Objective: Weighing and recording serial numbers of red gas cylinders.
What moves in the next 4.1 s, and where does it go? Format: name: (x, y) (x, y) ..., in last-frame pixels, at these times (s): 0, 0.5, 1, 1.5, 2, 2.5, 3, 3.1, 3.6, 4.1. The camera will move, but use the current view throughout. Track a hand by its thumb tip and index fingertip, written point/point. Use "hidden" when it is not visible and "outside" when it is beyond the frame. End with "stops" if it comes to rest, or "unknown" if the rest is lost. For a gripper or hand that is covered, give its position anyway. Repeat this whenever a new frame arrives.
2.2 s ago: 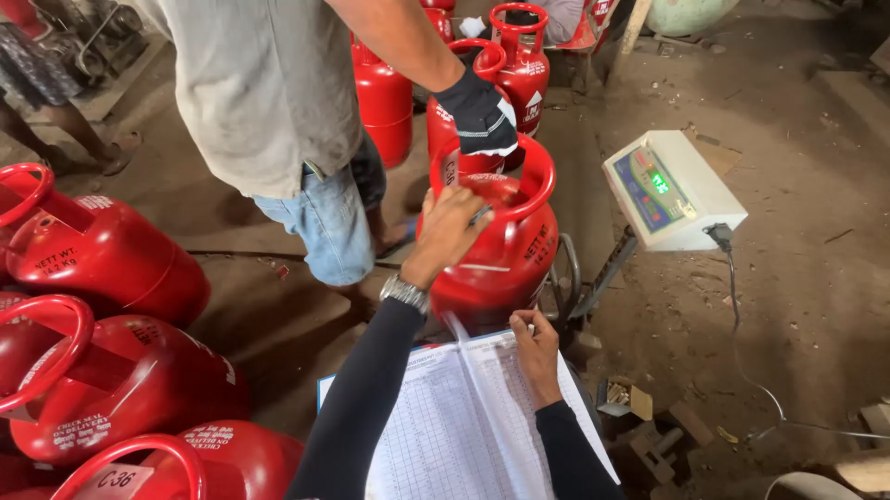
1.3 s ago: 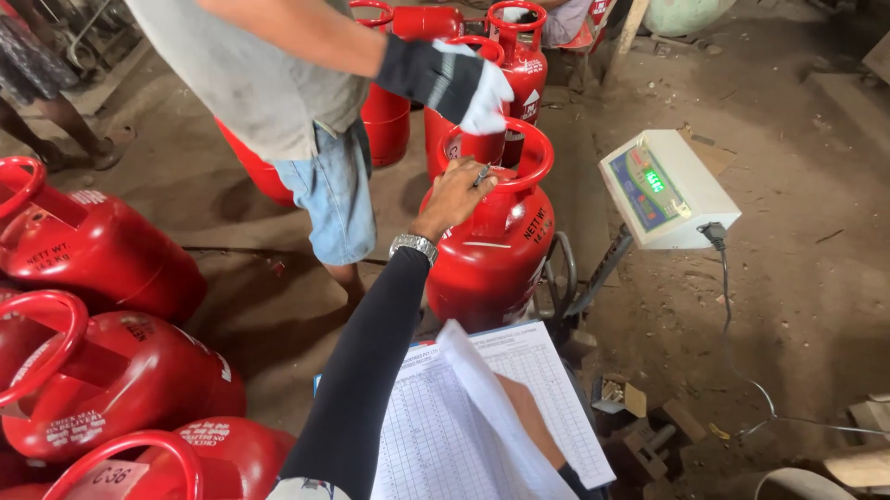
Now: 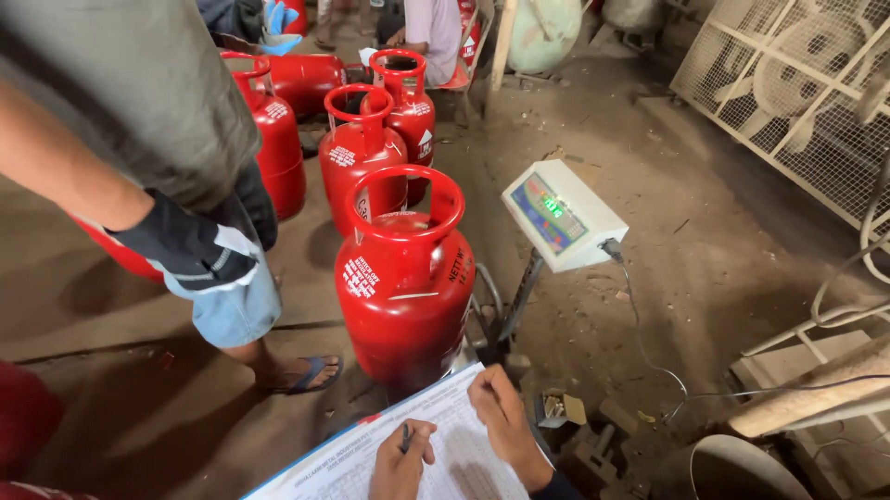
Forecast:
black pen: (406, 437) (415, 433) (411, 433) (399, 480) (436, 491) (437, 497) (564, 459) (535, 471) (437, 494) (439, 488)
small white chalk piece: hidden (443, 266) (432, 305) (394, 367) (347, 445) outside hidden hidden hidden hidden
open register with blue cover: (403, 458) (403, 458) (403, 458) (403, 458) (403, 458) (418, 480) (410, 487) stops
left hand: (424, 426)/(435, 431) (432, 423)/(440, 433) (427, 420)/(431, 439) (385, 445)/(417, 429) (324, 490)/(313, 473) outside outside/(303, 497) outside/(318, 478) (386, 495)/(351, 450) (388, 494)/(353, 449)
right hand: (478, 388)/(477, 397) (446, 263)/(448, 258) (435, 301)/(438, 298) (404, 497)/(393, 475) outside/(421, 496) outside/(426, 491) (527, 453)/(549, 440) (510, 467)/(492, 452) (411, 489)/(410, 487) (418, 481)/(417, 486)

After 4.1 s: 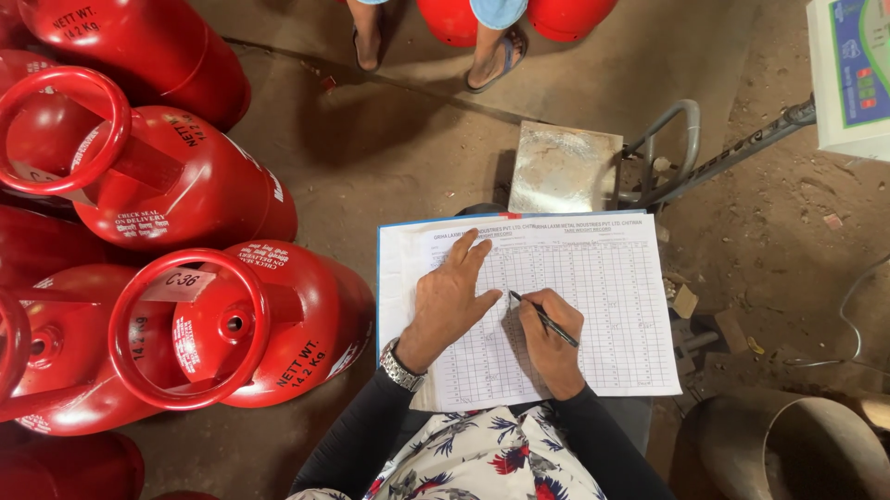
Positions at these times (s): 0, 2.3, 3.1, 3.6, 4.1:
black pen: (545, 319) hidden (526, 224) hidden hidden
left hand: (497, 296)/(486, 243) (584, 211)/(582, 201) (547, 227)/(548, 228) unknown
right hand: (528, 302)/(525, 305) (568, 211)/(561, 197) (590, 226)/(583, 213) (603, 215)/(592, 204) (607, 243)/(595, 226)

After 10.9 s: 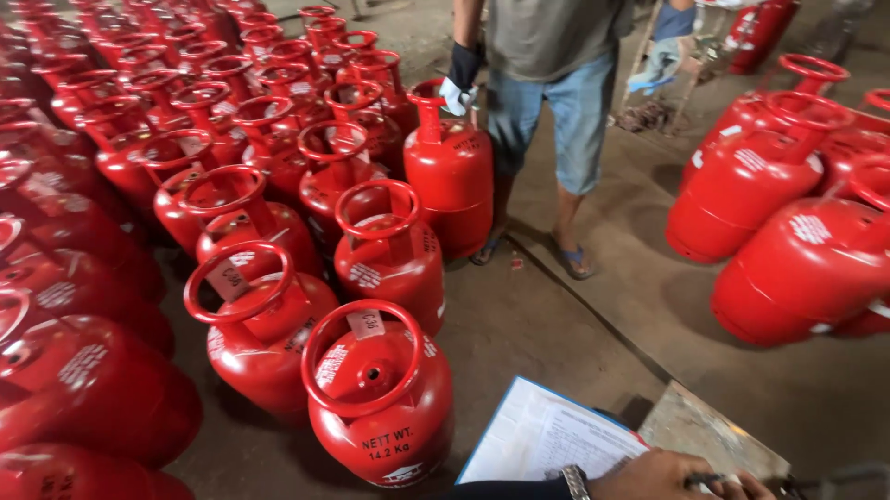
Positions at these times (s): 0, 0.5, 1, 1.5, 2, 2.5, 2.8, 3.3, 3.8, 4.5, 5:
black pen: (709, 479) (697, 475) (671, 442) (746, 360) (847, 350) (839, 341) (768, 389) (660, 461) (670, 482) (678, 477) outside
small white chalk piece: hidden (719, 477) (719, 478) (724, 481) (734, 482) (734, 485) (739, 483) (771, 493) (880, 455) hidden hidden
red gas cylinder: (449, 178) (449, 178) (449, 178) (790, 416) (812, 422) (793, 418) (779, 401) stops
left hand: (709, 499)/(709, 486) (716, 497)/(705, 493) (704, 448)/(709, 458) (771, 372)/(765, 356) (870, 365)/(847, 350) (860, 356)/(849, 340) (796, 341)/(801, 339) (685, 471)/(689, 493) (694, 493)/outside (706, 491)/outside (671, 485)/outside

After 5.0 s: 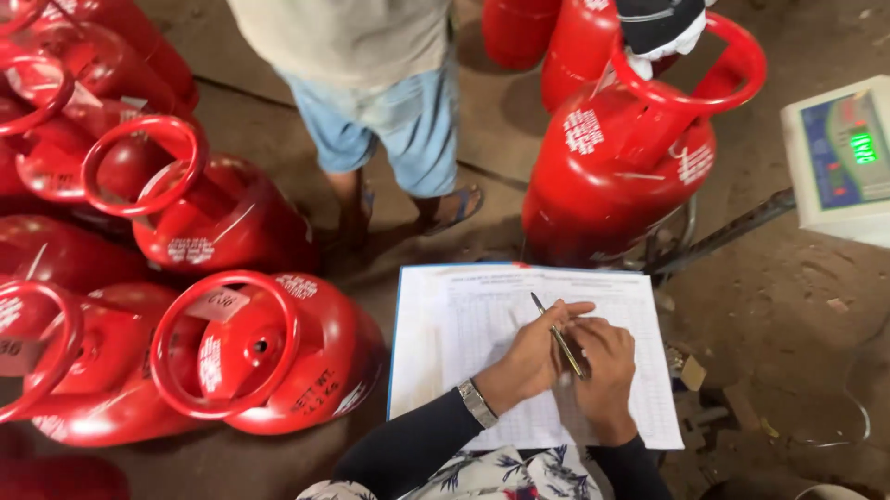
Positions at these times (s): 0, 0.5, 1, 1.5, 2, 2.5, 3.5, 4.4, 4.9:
black pen: (556, 335) (588, 395) (565, 418) (562, 417) (567, 415) (585, 420) (570, 291) (571, 306) (568, 306)
small white chalk piece: hidden hidden (526, 308) (526, 308) (526, 310) (526, 309) (601, 291) hidden hidden
left hand: (555, 302)/(590, 310) (554, 302)/(555, 305) (554, 309)/(551, 301) (555, 308)/(553, 301) (557, 311)/(555, 303) (555, 310)/(551, 305) (578, 291)/(576, 290) (589, 317)/(580, 311) (587, 314)/(579, 310)
right hand: (570, 342)/(573, 323) (579, 388)/(585, 387) (542, 398)/(545, 396) (538, 396)/(541, 395) (543, 394)/(543, 395) (559, 402)/(558, 407) (598, 290)/(599, 294) (587, 303)/(586, 297) (584, 302)/(583, 295)

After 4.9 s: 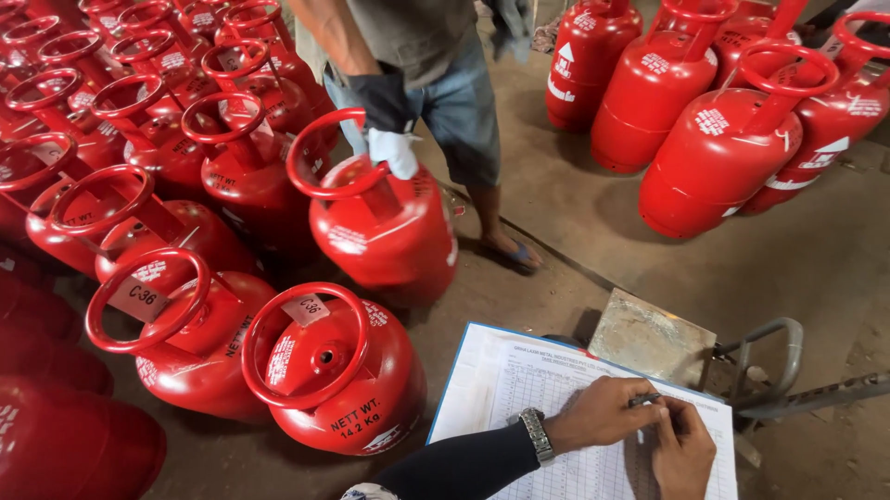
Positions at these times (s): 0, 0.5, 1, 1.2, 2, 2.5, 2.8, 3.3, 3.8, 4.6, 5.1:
black pen: (644, 400) (598, 318) (687, 217) (753, 240) (751, 240) (597, 369) (602, 387) (610, 395) (618, 393) (584, 443) (586, 491)
small white chalk piece: hidden (657, 407) (660, 409) (663, 411) (665, 408) (666, 414) (721, 385) (821, 333) (798, 325) hidden hidden
red gas cylinder: (382, 229) (382, 229) (678, 298) (706, 306) (716, 310) (704, 293) stops
left hand: (664, 414)/(655, 409) (625, 307)/(630, 311) (706, 217)/(697, 206) (773, 243)/(767, 235) (772, 253)/(774, 238) (624, 374)/(632, 391) (626, 389)/(631, 404) (634, 399)/(636, 413) (643, 397)/(641, 411) (587, 407)/(625, 434) (508, 388)/(506, 368)
right hand: (661, 407)/(662, 400) (655, 411)/(653, 409) (660, 415)/(660, 413) (662, 413)/(659, 411) (664, 411)/(664, 401) (667, 418)/(665, 406) (714, 425)/(710, 410) (811, 328)/(816, 325) (796, 335)/(800, 334) (581, 455)/(587, 430) outside/(573, 468)

